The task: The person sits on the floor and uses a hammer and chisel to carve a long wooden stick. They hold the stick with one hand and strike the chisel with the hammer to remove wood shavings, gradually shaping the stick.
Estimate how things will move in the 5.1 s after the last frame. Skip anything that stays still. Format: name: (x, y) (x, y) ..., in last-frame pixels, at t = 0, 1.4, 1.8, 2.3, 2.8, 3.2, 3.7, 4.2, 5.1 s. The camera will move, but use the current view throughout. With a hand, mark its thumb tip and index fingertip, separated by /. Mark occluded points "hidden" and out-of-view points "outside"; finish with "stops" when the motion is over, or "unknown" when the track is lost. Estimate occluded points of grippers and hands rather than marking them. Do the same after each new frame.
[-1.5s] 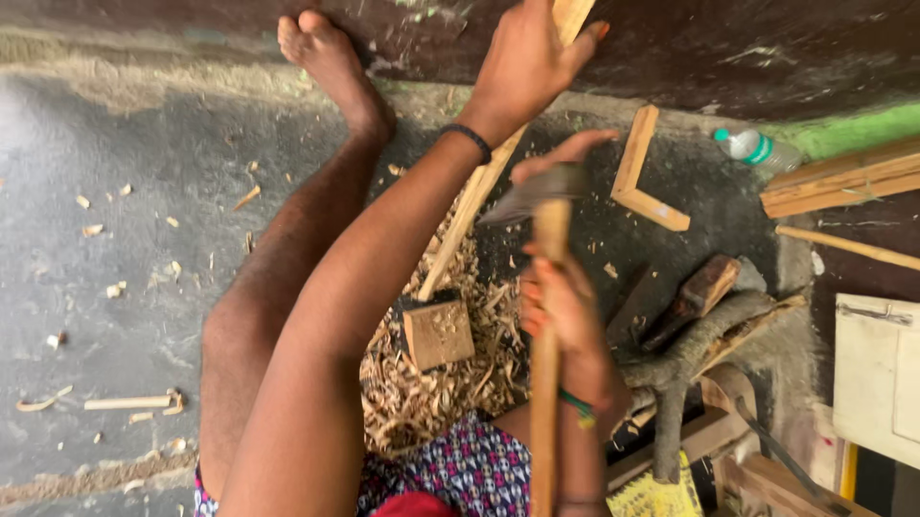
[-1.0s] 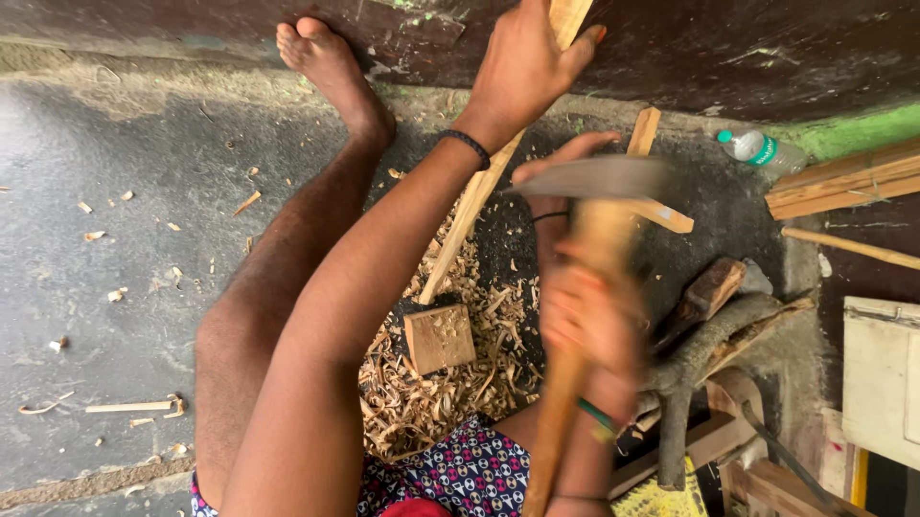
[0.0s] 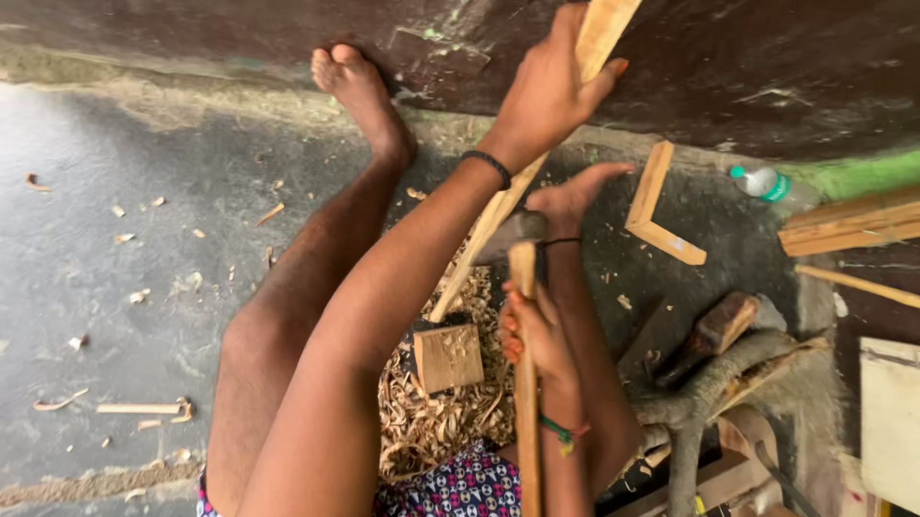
long tapered wooden stick: (517, 184) (525, 172) (521, 161) (526, 163) (532, 156) (518, 145) (522, 159) (519, 159) (521, 173)
adze with wooden handle: (526, 352) (532, 347) (624, 332) (529, 344) (688, 357) (507, 364) (597, 339) (623, 340) (650, 340)
left hand: (616, 57)/outside (609, 71)/(586, 14) (608, 65)/(587, 15) (599, 73)/(576, 33) (609, 60)/(587, 19) (596, 61)/(571, 18) (601, 58)/(577, 20) (592, 61)/(573, 20) (593, 76)/(563, 44)
right hand: (518, 286)/(506, 282) (535, 285)/(519, 279) (636, 286)/(613, 260) (521, 286)/(511, 276) (687, 321)/(665, 288) (494, 317)/(490, 314) (598, 291)/(575, 276) (639, 285)/(618, 270) (669, 305)/(641, 281)

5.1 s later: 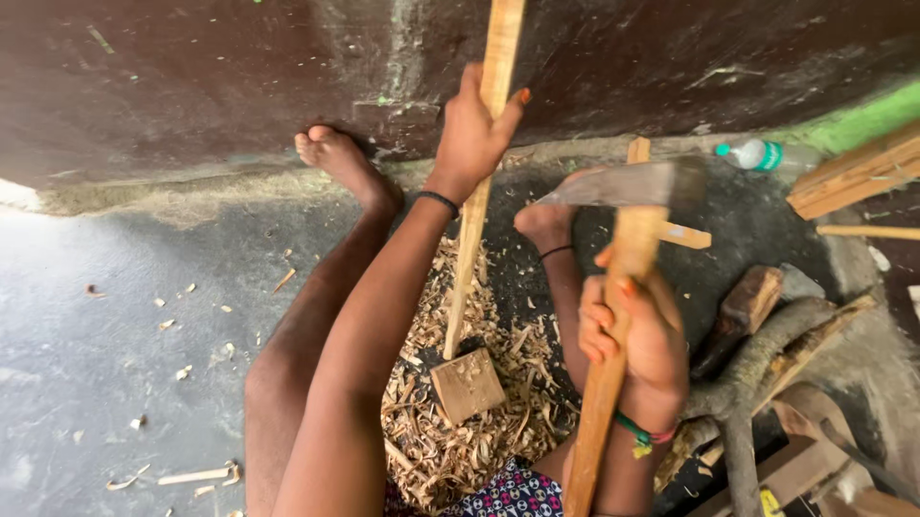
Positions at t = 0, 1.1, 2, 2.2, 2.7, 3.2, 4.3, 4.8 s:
adze with wooden handle: (615, 323) (527, 351) (520, 350) (545, 341) (545, 351) (618, 323) (510, 358) (634, 314)
left hand: (520, 97)/(489, 75) (521, 81)/(492, 53) (522, 77)/(493, 49) (521, 74)/(490, 48) (532, 80)/(500, 47) (527, 81)/(496, 48) (525, 71)/(491, 35) (532, 74)/(500, 52)
right hand: (623, 286)/(598, 269) (510, 295)/(504, 303) (519, 292)/(504, 293) (529, 279)/(518, 280) (531, 294)/(519, 297) (625, 276)/(603, 287) (503, 302)/(497, 305) (635, 266)/(610, 254)

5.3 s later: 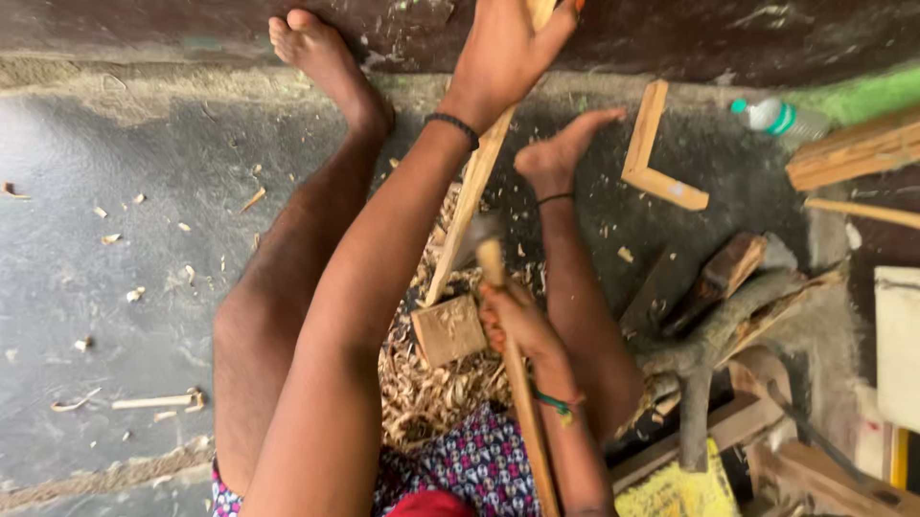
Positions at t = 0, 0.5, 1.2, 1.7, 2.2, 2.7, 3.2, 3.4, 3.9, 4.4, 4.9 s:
long tapered wooden stick: (492, 144) (494, 143) (489, 140) (491, 133) (478, 140) (465, 128) (498, 106) (497, 99) (493, 135) (509, 152) (439, 75)
adze with wooden handle: (513, 352) (581, 330) (615, 311) (530, 375) (459, 385) (475, 375) (483, 353) (478, 341) (484, 319) (485, 322) (508, 337)
left hand: (571, 22)/outside (573, 10)/outside (570, 8)/outside outside (540, 5)/outside outside (547, 47)/outside (545, 41)/outside (544, 58)/(504, 17) (573, 82)/(536, 42) (468, 7)/outside
right hand: (491, 292)/(486, 297) (581, 275)/(577, 237) (633, 266)/(608, 252) (510, 327)/(506, 331) (435, 360)/(436, 349) (458, 340)/(457, 338) (465, 337)/(464, 335) (473, 298)/(484, 290) (506, 123)/(584, 115) (493, 127)/(525, 110) (471, 272)/(472, 256)

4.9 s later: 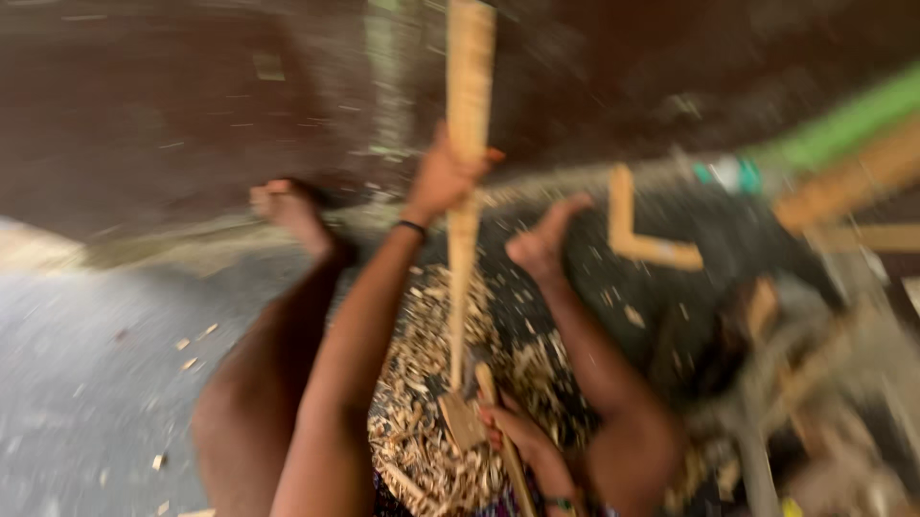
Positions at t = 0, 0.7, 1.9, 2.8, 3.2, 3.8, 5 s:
long tapered wooden stick: (464, 201) (512, 252) (521, 245) (509, 246) (516, 249) (517, 247) (523, 230)
adze with wooden handle: (502, 431) (575, 380) (539, 391) (567, 378) (614, 373) (663, 373) (498, 451)
left hand: (489, 160)/(489, 142) (562, 197)/(536, 170) (569, 189)/(538, 161) (562, 185)/(530, 158) (566, 190)/(536, 163) (566, 190)/(535, 169) (552, 200)/(552, 191)
right hand: (474, 362)/(477, 350) (575, 321)/(564, 307) (538, 314)/(528, 312) (570, 306)/(560, 301) (618, 308)/(599, 297) (686, 334)/(661, 305) (479, 411)/(481, 406)

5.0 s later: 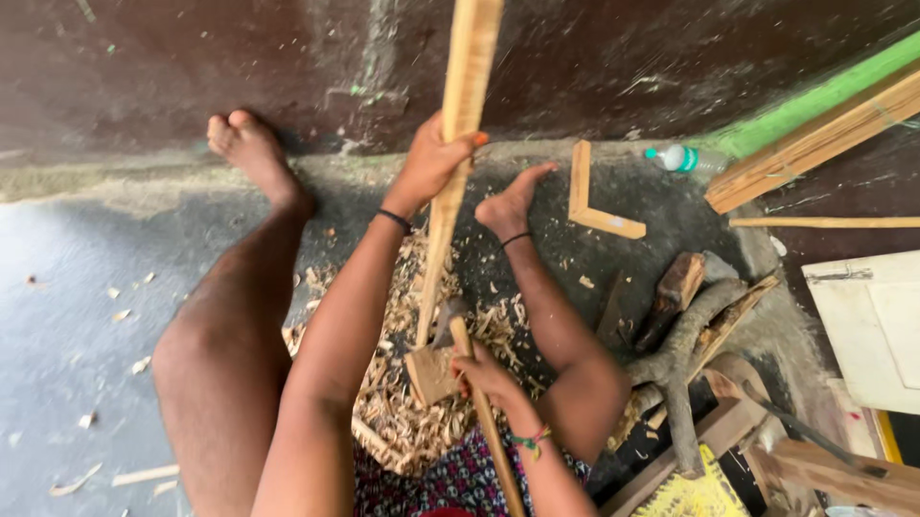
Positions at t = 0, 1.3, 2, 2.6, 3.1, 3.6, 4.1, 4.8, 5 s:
adze with wooden handle: (479, 395) (514, 368) (509, 345) (480, 369) (640, 372) (485, 381) (525, 360) (541, 353) (479, 372)
left hand: (475, 141)/(473, 131) (502, 145)/(488, 129) (499, 151)/(482, 135) (498, 160)/(481, 139) (482, 147)/(466, 131) (480, 144)/(458, 121) (467, 129)/(451, 110) (487, 131)/(470, 109) (482, 134)/(467, 119)
right hand: (453, 364)/(453, 359) (504, 329)/(498, 319) (491, 304)/(488, 302) (456, 328)/(454, 327) (629, 359)/(621, 322) (457, 335)/(455, 335) (513, 325)/(506, 309) (525, 324)/(524, 309) (454, 326)/(453, 321)

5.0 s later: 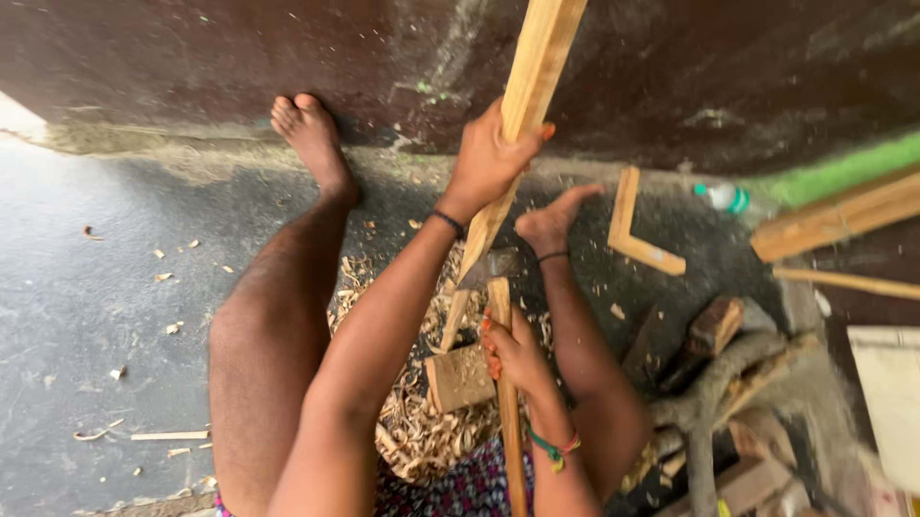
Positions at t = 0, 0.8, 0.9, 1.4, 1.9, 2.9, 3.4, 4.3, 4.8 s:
adze with wooden handle: (506, 373) (495, 400) (505, 402) (560, 381) (574, 360) (628, 365) (527, 379) (578, 351) (516, 362)
left hand: (551, 131)/(536, 113) (557, 142)/(542, 117) (561, 138)/(542, 112) (538, 120)/(524, 101) (562, 125)/(543, 94) (543, 116)/(526, 95) (551, 130)/(535, 111) (549, 113)/(535, 86) (529, 105)/(519, 95)
right hand: (487, 322)/(486, 318) (481, 351)/(479, 350) (486, 354)/(484, 351) (552, 337)/(546, 320) (564, 323)/(565, 308) (613, 340)/(609, 320) (507, 339)/(505, 332) (570, 317)/(568, 305) (492, 317)/(488, 309)

